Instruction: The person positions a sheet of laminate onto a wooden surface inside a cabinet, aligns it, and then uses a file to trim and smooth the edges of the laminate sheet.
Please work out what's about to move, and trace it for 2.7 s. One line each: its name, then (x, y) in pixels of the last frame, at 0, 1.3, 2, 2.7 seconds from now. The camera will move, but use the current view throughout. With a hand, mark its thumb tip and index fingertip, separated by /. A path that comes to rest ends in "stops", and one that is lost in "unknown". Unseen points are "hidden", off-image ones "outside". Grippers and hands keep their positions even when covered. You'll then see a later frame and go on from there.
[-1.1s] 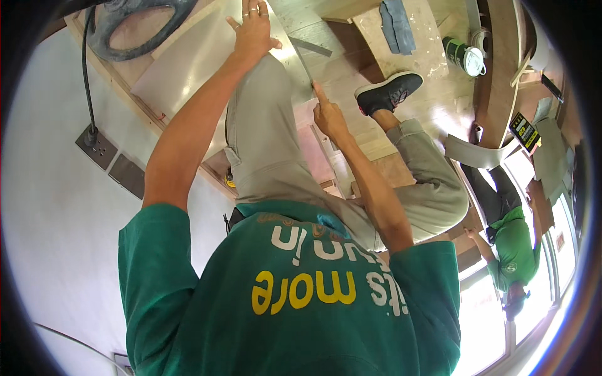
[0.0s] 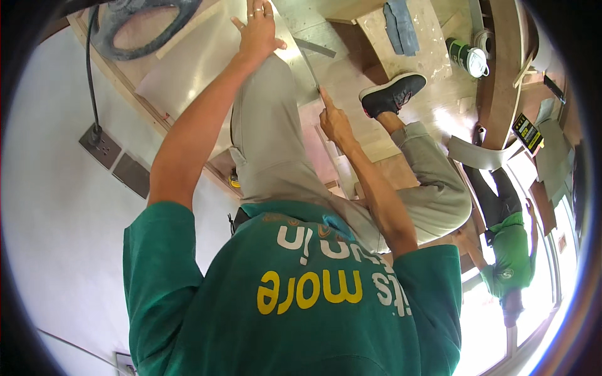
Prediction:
metal hand file with pale handle: (325, 111) (329, 113) (373, 68) (490, 144)
left hand: (282, 45)/(264, 1) (283, 43)/outside (278, 39)/outside (263, 29)/(259, 17)
right hand: (326, 113)/(323, 88) (326, 121)/(326, 95) (367, 77)/(376, 50) (488, 149)/(506, 127)

